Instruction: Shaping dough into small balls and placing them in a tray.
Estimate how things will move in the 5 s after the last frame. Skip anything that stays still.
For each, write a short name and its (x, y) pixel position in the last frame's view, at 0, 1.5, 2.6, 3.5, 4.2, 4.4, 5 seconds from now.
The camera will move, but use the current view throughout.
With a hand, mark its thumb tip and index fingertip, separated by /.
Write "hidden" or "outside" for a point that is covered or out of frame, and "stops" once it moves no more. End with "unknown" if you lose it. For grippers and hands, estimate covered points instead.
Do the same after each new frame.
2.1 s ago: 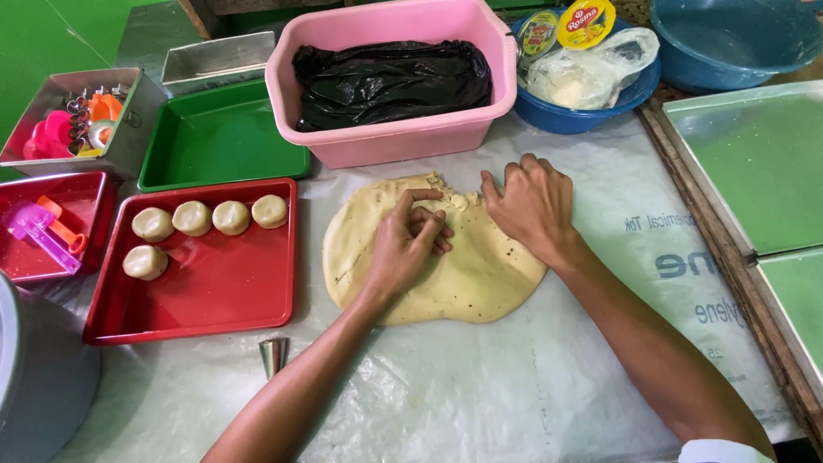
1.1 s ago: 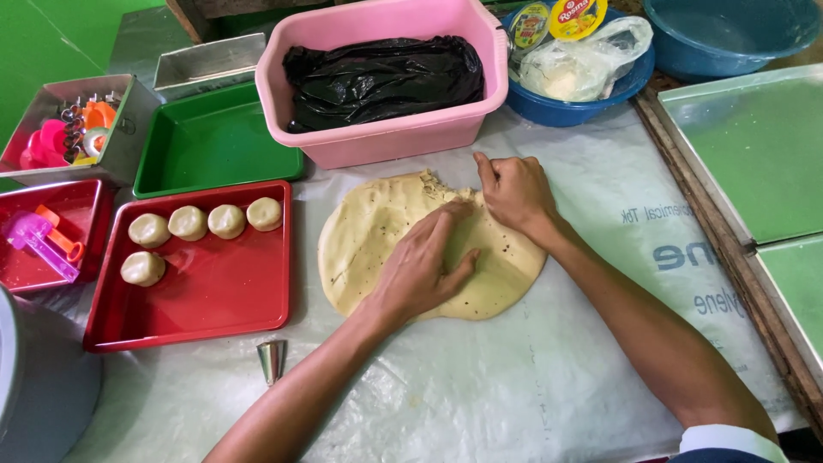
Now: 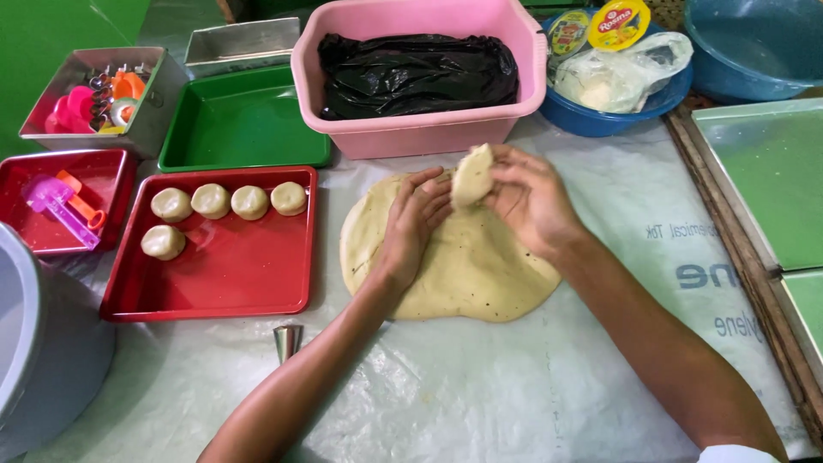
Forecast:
small dough ball: (472, 177) hidden (427, 210) (433, 205) (433, 205) (435, 205) (427, 215)
left hand: (433, 185)/(443, 169) (443, 187)/(450, 185) (447, 192)/(449, 185) (461, 210)/(451, 184) (444, 186)/(452, 180) (436, 183)/(448, 175) (445, 192)/(455, 193)
right hand: (498, 166)/(484, 147) (466, 183)/(482, 197) (516, 144)/(510, 181) (441, 224)/(456, 182) (449, 211)/(460, 184) (462, 201)/(469, 179) (483, 202)/(475, 183)

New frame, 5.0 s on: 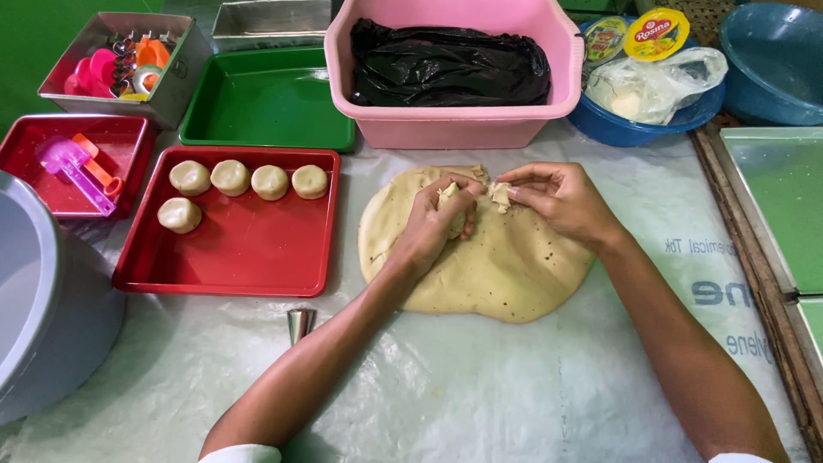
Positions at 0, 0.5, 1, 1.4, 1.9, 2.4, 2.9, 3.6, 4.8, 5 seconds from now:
metal piping nozzle: (300, 324) (300, 324) (300, 324) (289, 347) (302, 248) (352, 179) (363, 184) stops
small dough ball: (453, 208) (463, 216) hidden hidden hidden hidden hidden hidden (491, 229) (468, 210)
left hand: (474, 186)/(483, 188) (470, 179)/(485, 199) (507, 196)/(498, 232) (497, 207)/(485, 237) (502, 214)/(485, 238) (483, 213)/(476, 219) (479, 216)/(483, 211) (457, 173)/(467, 224) (429, 168)/(464, 156) (432, 170)/(457, 154)
right hand: (510, 200)/(503, 181) (500, 196)/(497, 177) (346, 286)/(336, 285) (304, 313)/(294, 329) (316, 259)/(301, 246) (360, 189)/(353, 175) (371, 180)/(367, 160) (477, 174)/(468, 170) (492, 176)/(485, 235) (466, 210)/(453, 201)

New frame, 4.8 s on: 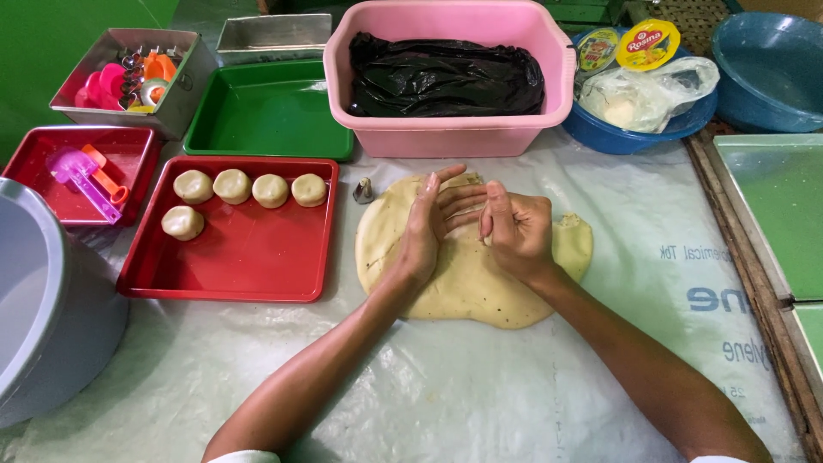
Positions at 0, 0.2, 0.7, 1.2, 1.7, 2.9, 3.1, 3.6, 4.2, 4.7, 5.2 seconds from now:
small dough ball: (489, 234) (466, 216) (459, 216) (457, 213) hidden hidden hidden (503, 229) (461, 225) (455, 228) (466, 229)
left hand: (429, 176)/(463, 164) (431, 178)/(455, 163) (485, 215)/(490, 188) (480, 211)/(486, 190) (476, 191)/(480, 240) (429, 175)/(489, 175) (436, 174)/(480, 175) (463, 184)/(475, 176) (474, 193)/(479, 198) (471, 194)/(479, 183) (468, 203)/(486, 204)
right hand: (489, 183)/(484, 240) (464, 216)/(452, 207) (468, 233)/(478, 153) (490, 206)/(491, 163) (504, 195)/(494, 169) (463, 216)/(460, 194) (482, 189)/(487, 214) (498, 178)/(500, 232) (452, 223)/(460, 165) (496, 200)/(499, 171) (479, 206)/(478, 185)

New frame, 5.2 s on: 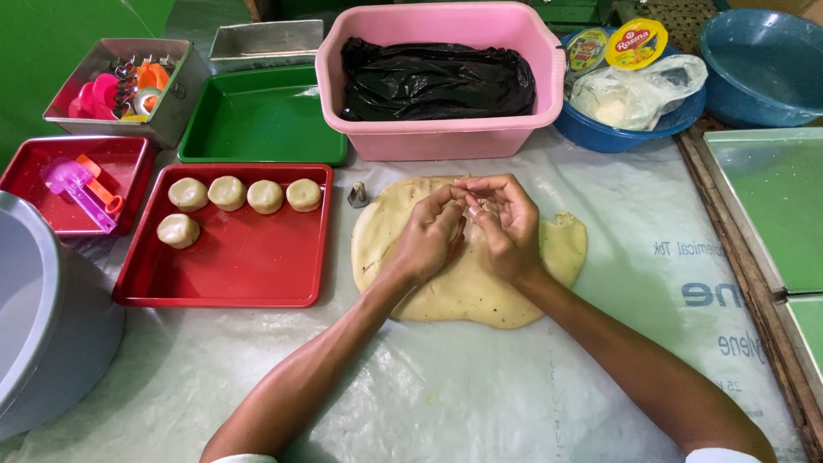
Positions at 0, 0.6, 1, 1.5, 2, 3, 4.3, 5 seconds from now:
small dough ball: (457, 229) (457, 197) (510, 212) (488, 216) (486, 236) (452, 236) stops
left hand: (458, 203)/(476, 203) (426, 174)/(451, 152) (427, 173)/(469, 168) (415, 170)/(461, 163) (462, 205)/(484, 167) (441, 216)/(419, 126) (450, 203)/(426, 120) (477, 208)/(440, 123)
right hand: (468, 206)/(467, 184) (462, 209)/(466, 172) (472, 194)/(471, 192) (460, 201)/(455, 222) (483, 205)/(492, 142) (461, 240)/(456, 169) (460, 235)/(453, 169) (497, 208)/(465, 152)

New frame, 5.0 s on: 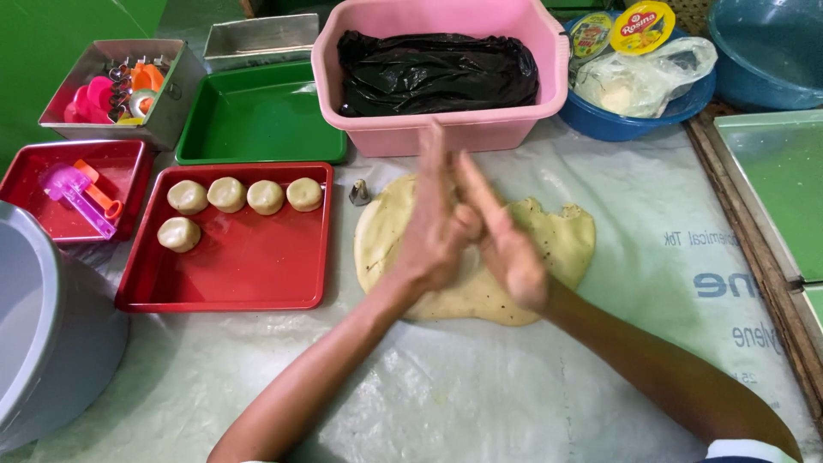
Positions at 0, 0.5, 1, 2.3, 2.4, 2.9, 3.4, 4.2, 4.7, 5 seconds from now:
small dough ball: (455, 231) (455, 235) hidden (463, 213) (449, 205) (460, 215) (449, 229) (486, 238) (513, 244) (456, 238)
left hand: (477, 205)/(438, 118) (462, 190)/(408, 109) (494, 254)/(468, 134) (497, 194)/(488, 184) (484, 186)/(463, 167) (452, 175)/(453, 163) (423, 168)/(438, 143) (545, 315)/(520, 175) (552, 300)/(495, 164) (458, 206)/(405, 106)
right hand: (498, 205)/(465, 147) (483, 225)/(449, 180) (468, 246)/(463, 166) (479, 222)/(475, 145) (468, 227)/(472, 152) (445, 238)/(449, 196) (443, 247)/(445, 177) (556, 173)/(504, 127) (566, 167)/(495, 128) (498, 222)/(450, 174)

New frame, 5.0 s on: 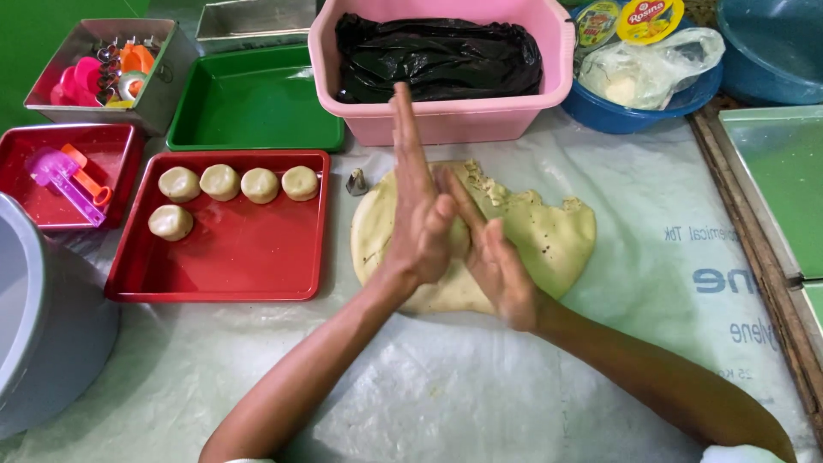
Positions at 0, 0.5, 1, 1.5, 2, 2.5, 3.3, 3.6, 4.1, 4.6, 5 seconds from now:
small dough ball: (457, 237) hidden hidden hidden hidden (439, 222) (465, 212) (476, 207) (486, 222) (480, 219) (477, 218)
left hand: (461, 204)/(407, 100) (487, 219)/(441, 114) (506, 289)/(474, 135) (500, 283)/(485, 145) (508, 251)/(490, 163) (394, 166)/(441, 163) (483, 208)/(458, 155) (483, 208)/(453, 164) (489, 215)/(465, 167) (495, 232)/(466, 164) (490, 223)/(465, 162)
right hand: (499, 220)/(451, 171) (504, 226)/(483, 238) (524, 210)/(489, 212) (531, 203)/(477, 145) (508, 205)/(469, 148) (441, 254)/(433, 185) (453, 235)/(454, 181) (462, 216)/(474, 186) (452, 230)/(463, 210) (456, 226)/(465, 202) (453, 234)/(453, 186)

